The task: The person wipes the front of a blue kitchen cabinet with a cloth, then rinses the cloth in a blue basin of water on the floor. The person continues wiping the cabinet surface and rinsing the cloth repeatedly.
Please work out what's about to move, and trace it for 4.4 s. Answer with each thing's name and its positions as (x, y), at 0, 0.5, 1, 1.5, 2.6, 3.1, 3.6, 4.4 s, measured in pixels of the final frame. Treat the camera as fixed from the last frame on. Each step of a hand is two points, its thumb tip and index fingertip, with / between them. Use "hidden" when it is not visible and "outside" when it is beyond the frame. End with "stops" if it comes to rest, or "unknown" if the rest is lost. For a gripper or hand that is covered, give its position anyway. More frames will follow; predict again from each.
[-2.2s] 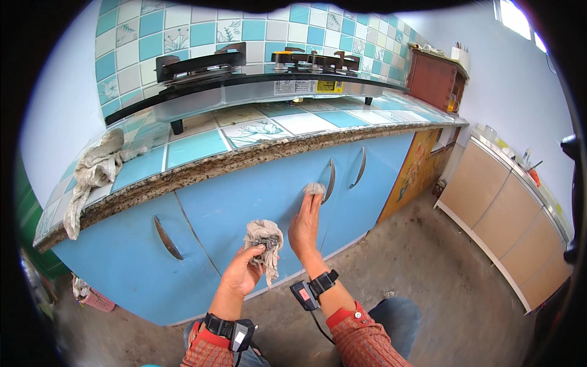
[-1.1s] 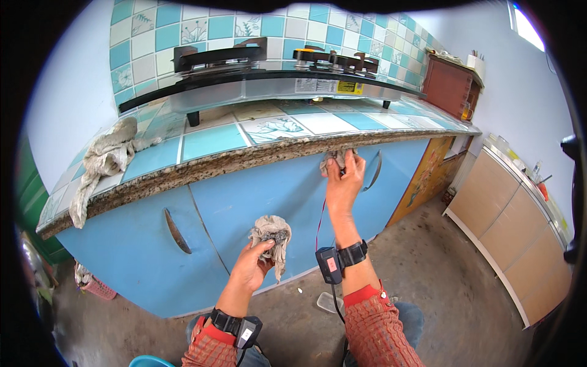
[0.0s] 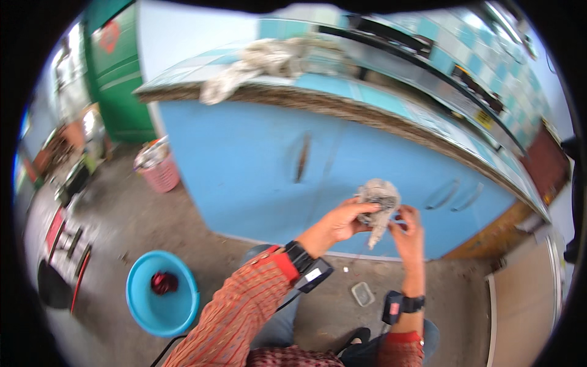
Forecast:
large grey-white cloth: (378, 204) (135, 237) (180, 302) (206, 296) (198, 312) (209, 311) (216, 307) (203, 304)
left hand: (378, 205)/(381, 199) (134, 242)/(141, 224) (178, 301)/(181, 300) (204, 294)/(208, 294) (220, 318)/(209, 307) (205, 311)/(202, 307) (221, 312)/(211, 305) (195, 301)/(200, 296)
right hand: (391, 223)/(394, 209) (385, 235)/(381, 226) (345, 207)/(340, 202) (199, 232)/(195, 232) (207, 274)/(203, 271) (207, 275)/(203, 271) (209, 275)/(205, 271) (203, 282)/(203, 276)

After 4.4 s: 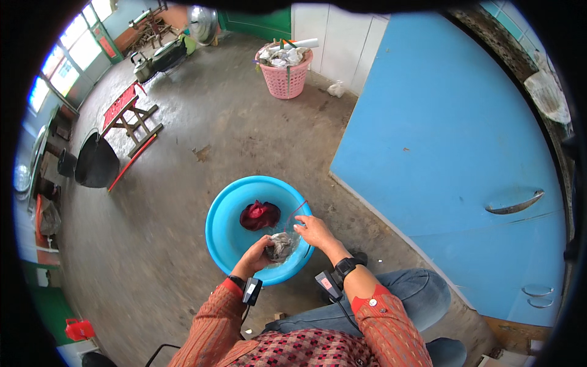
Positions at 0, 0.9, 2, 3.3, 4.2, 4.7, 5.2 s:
large grey-white cloth: (280, 247) (271, 245) (259, 251) (277, 255) (262, 218) stops
left hand: (273, 241)/(280, 236) (266, 213)/(275, 217) (272, 263)/(265, 244) (278, 263)/(278, 254) (278, 228)/(263, 194) (282, 231)/(280, 204) (279, 231)/(276, 205)
right hand: (295, 227)/(296, 217) (264, 223)/(273, 222) (296, 217)/(296, 207) (297, 228)/(297, 227) (258, 222)/(260, 216) (261, 213)/(263, 213) (262, 208)/(262, 214)

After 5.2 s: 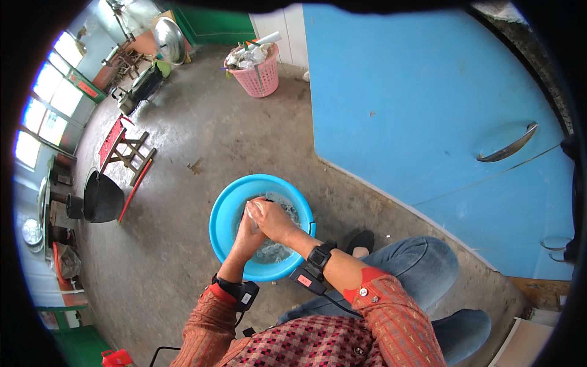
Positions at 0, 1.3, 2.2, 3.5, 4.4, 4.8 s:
large grey-white cloth: (252, 215) (256, 222) (258, 211) (264, 202) (236, 186) (265, 187)
small grey rag with red thread: hidden hidden hidden hidden (329, 164) (296, 183)
left hand: (272, 224)/(264, 200) (245, 193)/(266, 193) (249, 183)/(250, 204) (254, 178)/(271, 180) (233, 160)/(236, 173) (263, 158)/(272, 176)
right hand: (248, 204)/(252, 211) (262, 217)/(253, 203) (264, 195)/(261, 184) (282, 202)/(279, 191) (331, 161)/(324, 149) (283, 190)/(284, 186)

